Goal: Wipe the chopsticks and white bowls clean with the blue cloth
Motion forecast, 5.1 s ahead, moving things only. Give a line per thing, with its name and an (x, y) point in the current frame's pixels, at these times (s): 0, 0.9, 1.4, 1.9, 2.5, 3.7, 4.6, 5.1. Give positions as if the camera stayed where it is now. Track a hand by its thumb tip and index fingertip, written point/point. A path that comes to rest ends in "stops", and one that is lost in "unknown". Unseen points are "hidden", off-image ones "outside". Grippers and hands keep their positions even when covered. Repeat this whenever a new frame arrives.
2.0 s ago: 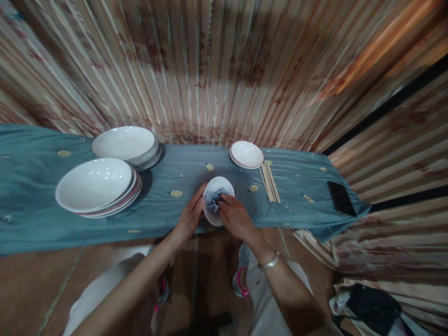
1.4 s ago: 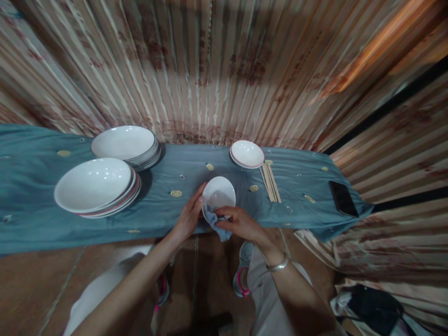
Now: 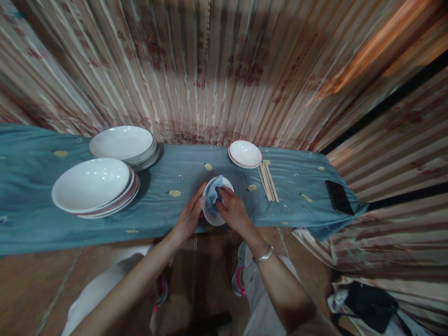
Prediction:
white bowl with red flower pattern: (218, 200) (219, 199) (209, 195) (208, 195) (207, 195) (205, 192) (210, 193) (205, 192)
blue cloth: (214, 194) (210, 210) (226, 198) (243, 192) (233, 197) (198, 186) (219, 177) (199, 185)
left hand: (205, 197)/(206, 185) (203, 195)/(204, 185) (191, 189)/(194, 182) unknown
right hand: (217, 201)/(213, 189) (208, 215)/(204, 213) (226, 204)/(224, 201) (244, 193)/(243, 191) (235, 200)/(231, 201) (200, 199)/(197, 180) (225, 178)/(220, 170) (205, 192)/(201, 174)

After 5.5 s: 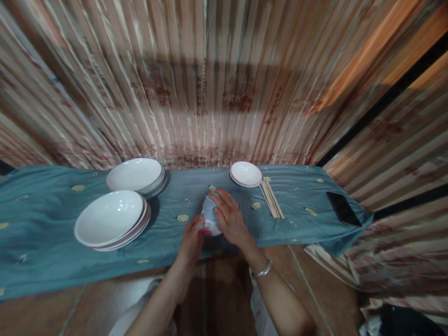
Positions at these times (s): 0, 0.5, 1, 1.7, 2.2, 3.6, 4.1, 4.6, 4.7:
white bowl with red flower pattern: (214, 215) (214, 214) (211, 212) (206, 214) (202, 214) (210, 212) (211, 213) (208, 212) (208, 212)
blue cloth: (210, 208) (223, 200) (228, 208) (222, 218) (215, 214) (207, 208) (205, 207) (200, 217) (201, 218)
right hand: (217, 209)/(209, 195) (227, 200)/(221, 191) (228, 200)/(222, 194) (224, 208)/(222, 200) (218, 218)/(219, 203) (208, 222)/(208, 201) (205, 216)/(206, 198) (203, 229)/(197, 213) (205, 229)/(198, 216)

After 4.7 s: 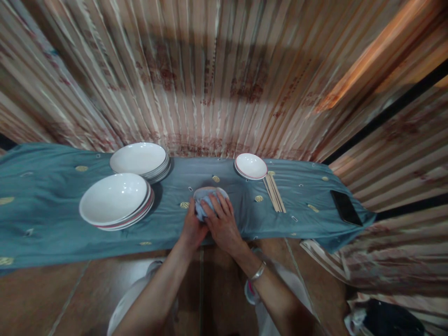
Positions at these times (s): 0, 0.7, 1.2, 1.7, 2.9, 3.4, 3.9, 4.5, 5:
white bowl with red flower pattern: (211, 201) (212, 201) (216, 200) (222, 207) (228, 208) (219, 206) (212, 207) (207, 205) (207, 203)
blue cloth: (204, 205) (208, 205) (212, 199) (218, 195) (238, 190) (234, 194) (229, 198) (223, 202) (220, 200)
left hand: (195, 199)/(208, 193) (197, 198)/(211, 194) (204, 200)/(214, 194) (213, 205)/(222, 203) (214, 203)/(225, 208) (202, 198)/(215, 194) (193, 198)/(207, 190) (188, 198)/(202, 191) (189, 197)/(201, 191)
right hand: (207, 217)/(201, 203) (214, 221)/(206, 208) (215, 216)/(210, 199) (223, 208)/(220, 190) (240, 191)/(233, 188) (236, 193)/(228, 190) unknown

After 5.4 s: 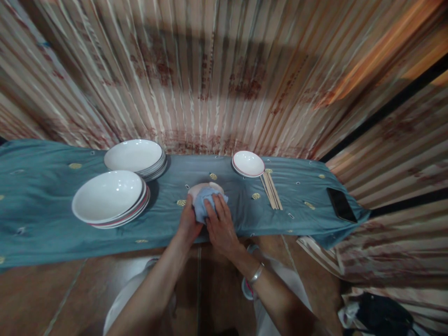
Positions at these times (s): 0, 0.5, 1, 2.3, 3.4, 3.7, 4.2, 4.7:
white bowl with red flower pattern: (204, 198) (212, 197) (218, 203) (229, 207) (219, 204) (212, 203) (208, 200) (205, 196)
blue cloth: (206, 201) (207, 200) (213, 198) (234, 189) (232, 195) (232, 197) (229, 199) (220, 202)
left hand: (192, 196)/(206, 190) (203, 198)/(210, 194) (212, 206)/(217, 209) (227, 210)/(236, 216) (208, 197)/(219, 197) (194, 192)/(206, 187) (191, 192)/(200, 190) (192, 192)/(203, 187)
right hand: (210, 219)/(205, 201) (212, 217)/(204, 200) (217, 210)/(214, 192) (239, 190)/(230, 181) unknown

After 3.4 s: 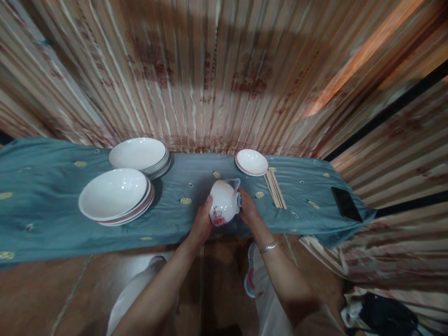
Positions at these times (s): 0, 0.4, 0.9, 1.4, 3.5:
white bowl with red flower pattern: (223, 203) (216, 202) (212, 198) (209, 194) (212, 198)
blue cloth: (236, 194) (236, 196) (232, 198) (224, 201) (219, 196)
left hand: (212, 195)/(223, 195) (198, 190)/(210, 185) (195, 190)/(204, 188) (196, 190)/(207, 185) (202, 189)/(213, 195)

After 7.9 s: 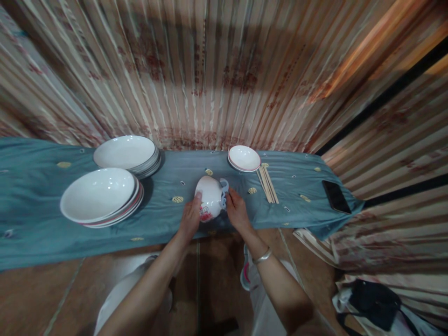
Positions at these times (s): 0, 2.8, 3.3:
blue cloth: (224, 193) (218, 206) (219, 209)
right hand: (227, 194)/(221, 187) (226, 209)/(217, 198) (230, 210)/(220, 196)

